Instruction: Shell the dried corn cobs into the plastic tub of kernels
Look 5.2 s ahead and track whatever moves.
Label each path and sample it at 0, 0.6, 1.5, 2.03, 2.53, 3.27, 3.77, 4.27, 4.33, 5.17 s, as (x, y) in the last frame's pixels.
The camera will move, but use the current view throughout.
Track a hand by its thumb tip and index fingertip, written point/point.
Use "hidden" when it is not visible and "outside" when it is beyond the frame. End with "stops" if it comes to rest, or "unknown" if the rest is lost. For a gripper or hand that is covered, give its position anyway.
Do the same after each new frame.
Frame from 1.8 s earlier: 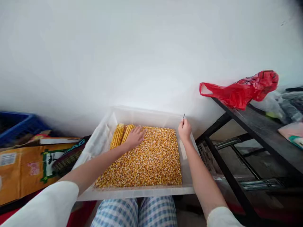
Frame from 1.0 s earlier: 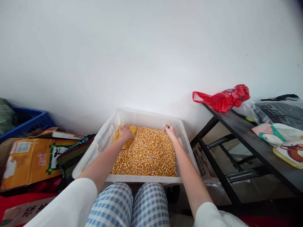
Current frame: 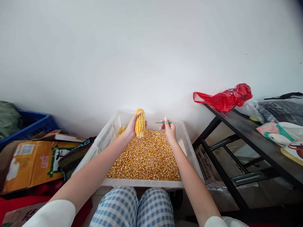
small green-handled metal pick: (164, 122) (160, 126) (153, 123) (151, 130) (149, 134) (151, 129) stops
left hand: (140, 114)/(145, 117) (141, 115)/(148, 117) (134, 110)/(143, 115) (135, 109)/(144, 114) (136, 110)/(143, 116) (148, 118)/(147, 119) (138, 112)/(141, 116) (138, 112)/(139, 116) (138, 112)/(139, 116) (141, 113)/(140, 115)
right hand: (167, 119)/(162, 122) (165, 121)/(160, 125) (155, 120)/(151, 123) (150, 129)/(147, 131) (146, 133)/(144, 135) (150, 125)/(148, 132) (151, 126)/(148, 130) (148, 128)/(145, 132) (150, 127)/(146, 131) (150, 126)/(147, 131)

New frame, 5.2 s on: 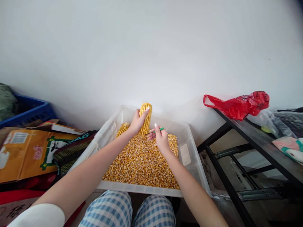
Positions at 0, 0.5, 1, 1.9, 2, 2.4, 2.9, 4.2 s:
yellow dried corn cob: (145, 119) (149, 121) (143, 118) (151, 121) (149, 119) (144, 117) (144, 117) hidden
left hand: (148, 110)/(145, 113) (156, 116)/(151, 113) (144, 108)/(142, 112) (158, 118)/(151, 113) (155, 115)/(149, 112) (144, 108)/(142, 112) (145, 108)/(143, 111) unknown

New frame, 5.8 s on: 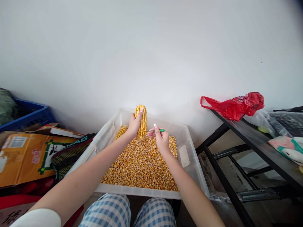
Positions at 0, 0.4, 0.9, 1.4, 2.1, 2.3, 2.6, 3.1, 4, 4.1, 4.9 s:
yellow dried corn cob: (141, 122) (148, 123) (145, 121) (143, 121) (144, 121) (143, 121) (142, 121) (145, 122) stops
left hand: (141, 111)/(140, 115) (151, 115)/(148, 116) (147, 113)/(144, 115) (143, 111)/(144, 114) (143, 111)/(144, 113) unknown

